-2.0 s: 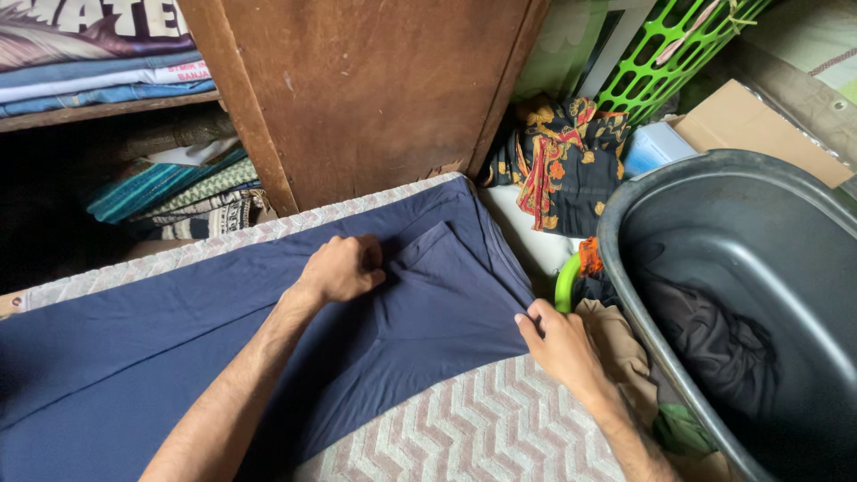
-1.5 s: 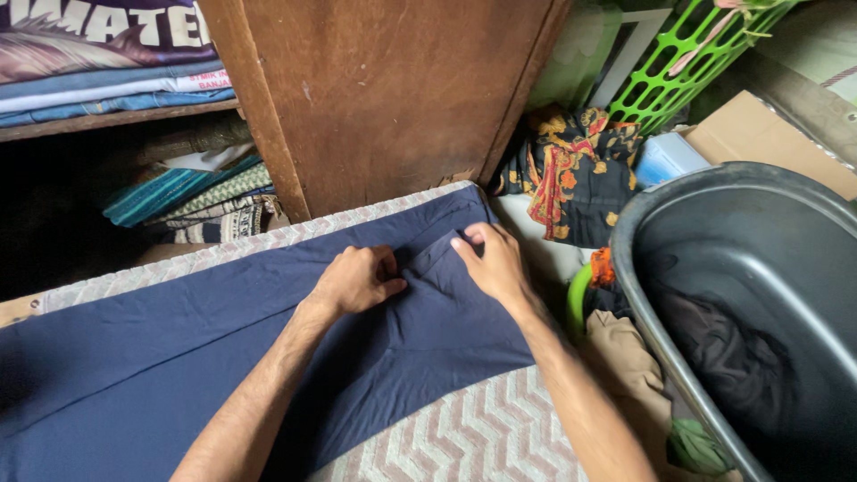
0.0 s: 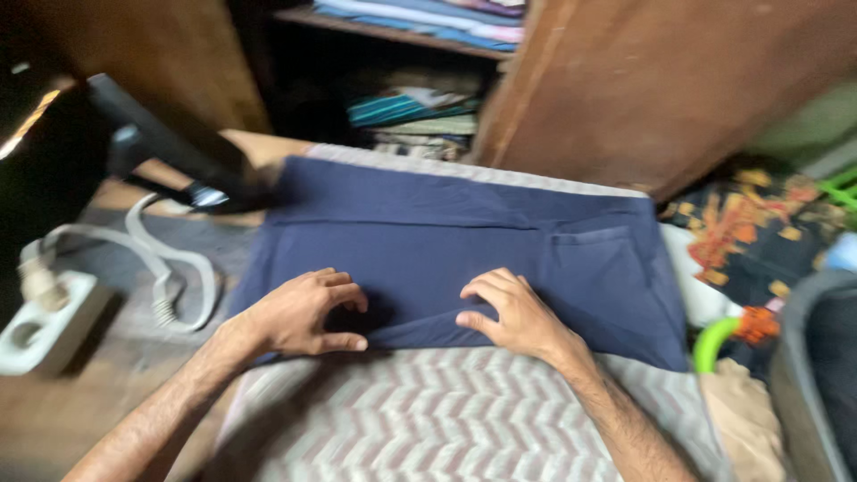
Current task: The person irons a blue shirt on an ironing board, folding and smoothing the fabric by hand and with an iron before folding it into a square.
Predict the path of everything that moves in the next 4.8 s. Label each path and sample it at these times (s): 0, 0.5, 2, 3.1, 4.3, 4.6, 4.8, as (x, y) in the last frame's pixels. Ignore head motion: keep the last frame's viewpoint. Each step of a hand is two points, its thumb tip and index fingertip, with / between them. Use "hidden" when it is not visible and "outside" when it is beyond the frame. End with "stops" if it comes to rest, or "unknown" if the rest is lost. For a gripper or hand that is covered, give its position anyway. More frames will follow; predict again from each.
navy blue shirt: (455, 268) (448, 267) (450, 248) (451, 239) (454, 247) (455, 242) (455, 240)
left hand: (363, 348)/(360, 309) (239, 370)/(240, 346) (267, 290)/(275, 230) (294, 272)/(293, 229) (338, 267)/(343, 238) (334, 262)/(339, 240) (339, 278)/(359, 263)
right hand: (460, 321)/(468, 300) (366, 360)/(365, 328) (315, 268)/(334, 262) (324, 247)/(340, 243) (385, 277)/(398, 276) (405, 281)/(414, 276) (424, 281)/(444, 281)

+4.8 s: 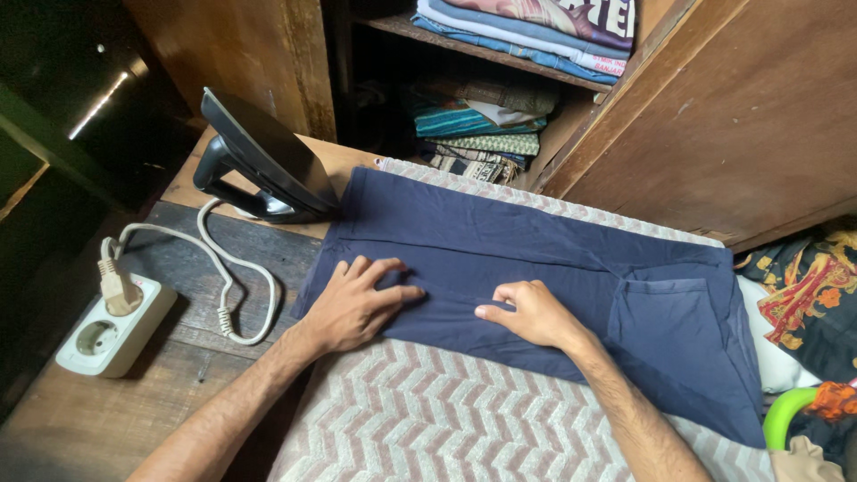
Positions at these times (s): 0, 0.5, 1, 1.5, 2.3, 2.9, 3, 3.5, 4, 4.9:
navy blue shirt: (518, 274) (517, 276) (517, 275) (522, 277) (520, 273) (527, 282) (528, 282) (503, 284) (496, 280) (493, 275)
left hand: (396, 306)/(416, 291) (396, 309)/(413, 293) (389, 310)/(415, 292) (398, 272)/(392, 266) (408, 314)/(416, 280) (409, 330)/(417, 284) (423, 323)/(423, 287) (604, 299)/(582, 284) (654, 277)/(630, 272) (689, 347)/(737, 339)
right hand: (480, 313)/(499, 314) (502, 309)/(510, 317) (505, 308)/(529, 309) (520, 314)/(533, 309) (521, 313)/(525, 302) (538, 323)/(540, 305) (547, 327)/(551, 308) (700, 316)/(715, 304) (706, 295)/(711, 298) (734, 326)/(738, 315)

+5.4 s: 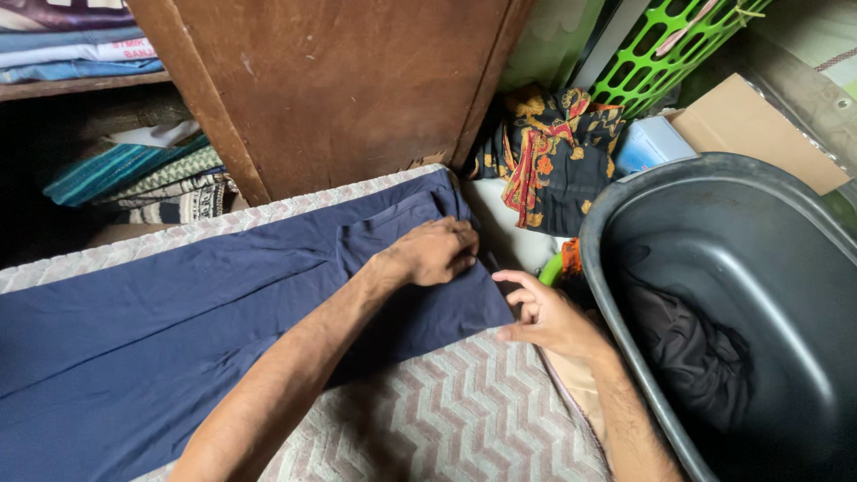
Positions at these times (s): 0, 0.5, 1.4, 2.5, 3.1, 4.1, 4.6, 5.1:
navy blue shirt: (230, 321) (236, 314) (231, 310) (216, 316) (211, 319) (222, 318) (231, 320) (242, 323)
left hand: (468, 264)/(468, 255) (434, 206)/(418, 185) (424, 208)/(420, 188) (358, 235)/(329, 222) (350, 235)/(338, 223) (422, 346)/(426, 295) (412, 373)/(422, 335) (243, 344)/(234, 333)
right hand: (500, 330)/(495, 280) (502, 308)/(498, 291) (490, 295)/(495, 278) (422, 222)/(434, 213) (434, 220)/(445, 222) (490, 301)/(500, 279) (494, 308)/(500, 292) (338, 302)/(328, 294)

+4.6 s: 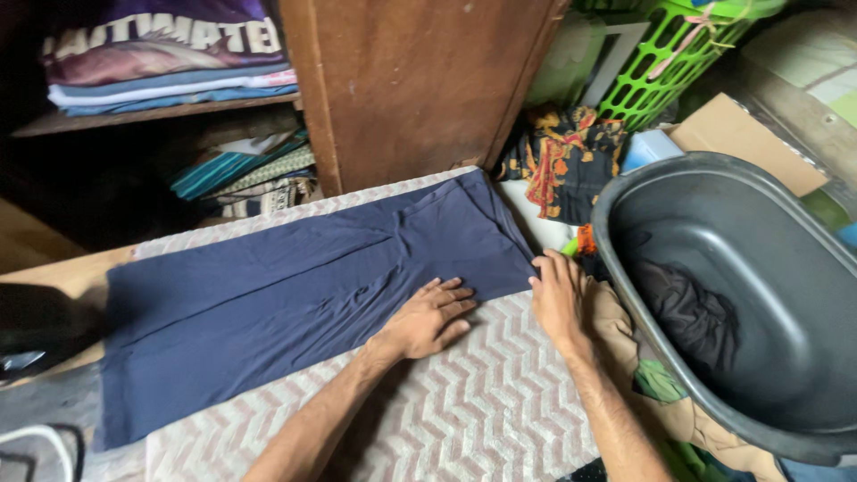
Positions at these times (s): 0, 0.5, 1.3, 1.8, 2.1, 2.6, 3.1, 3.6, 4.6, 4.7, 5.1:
navy blue shirt: (321, 284) (339, 281) (336, 285) (331, 285) (331, 289) (324, 293) (335, 285) stops
black iron with white cord: (37, 328) (37, 328) (37, 328) (37, 328) (37, 328) (37, 328) (37, 328) (48, 318) (166, 302) (190, 314) (250, 368)
left hand: (467, 329)/(471, 301) (328, 306)/(320, 297) (330, 345)/(321, 314) (240, 363)/(228, 342) (228, 383)/(204, 342) (219, 389)/(188, 348) (45, 419)/(22, 416) (25, 426)/outside (111, 439)/(101, 410) (163, 446)/(161, 418) (148, 411)/(131, 380)
right hand: (530, 280)/(535, 267) (403, 273)/(394, 266) (395, 307)/(398, 279) (368, 317)/(367, 302) (336, 339)/(328, 306) (338, 337)/(333, 299) (110, 393)/(98, 369) outside (100, 319)/(105, 316) (122, 328)/(148, 333) (169, 384)/(204, 366)

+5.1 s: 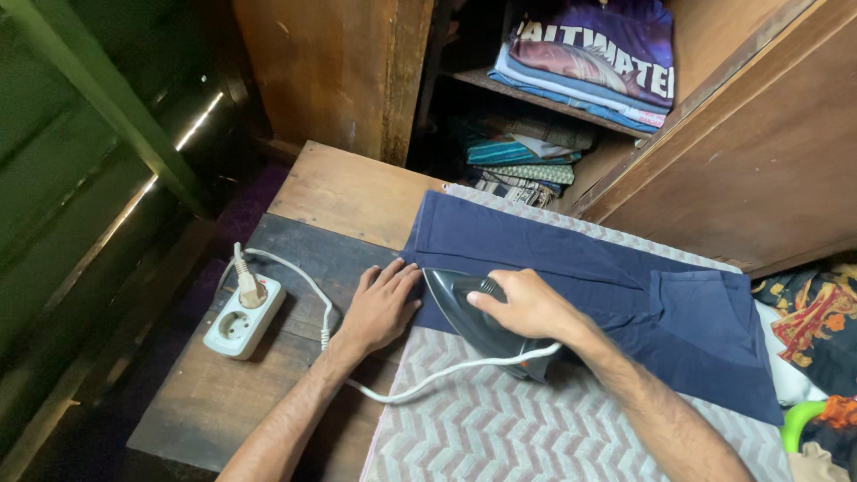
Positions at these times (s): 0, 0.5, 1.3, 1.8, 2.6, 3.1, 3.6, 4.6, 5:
black iron with white cord: (493, 317) (512, 328) (560, 359) (588, 376) (598, 371) (625, 385) (636, 406) (616, 356) (626, 358)
left hand: (416, 303)/(416, 273) (416, 312)/(416, 272) (470, 328)/(478, 287) (473, 327)/(488, 299) (530, 325)/(548, 304) (541, 338)/(552, 306) (539, 341)/(547, 300) (539, 326)/(565, 309) (553, 340)/(566, 308)
right hand: (470, 298)/(485, 298) (495, 302)/(514, 302) (548, 330)/(565, 334) (578, 343)/(600, 353) (581, 344)/(597, 341) (617, 352)/(639, 351) (627, 373)/(646, 377) (603, 351)/(615, 339) (619, 361)/(631, 344)

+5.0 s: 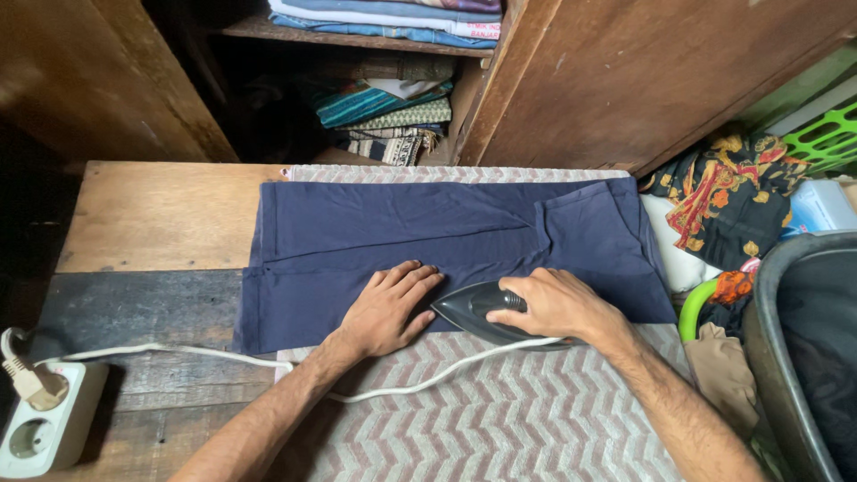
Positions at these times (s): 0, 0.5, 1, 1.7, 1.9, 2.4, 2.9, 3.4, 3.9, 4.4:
black iron with white cord: (502, 312) (537, 323) (570, 340) (580, 319) (580, 312) (605, 323) (614, 345) (602, 313) (581, 257) (592, 263)
left hand: (429, 313)/(437, 274) (431, 314)/(437, 273) (429, 313)/(435, 273) (538, 291)/(557, 269) (547, 284)/(562, 257) (549, 300)/(564, 272) (546, 299)/(560, 270) (544, 264)/(556, 239) (537, 255)/(543, 223) (539, 259)/(543, 227)
right hand: (493, 319)/(507, 294) (520, 318)/(538, 307) (556, 304)/(586, 307) (608, 294)/(587, 291) (608, 284)/(590, 282) (643, 299)/(625, 295) (664, 330)/(646, 324) (619, 291)/(611, 299) (587, 220)/(585, 238) (621, 222)/(612, 241)

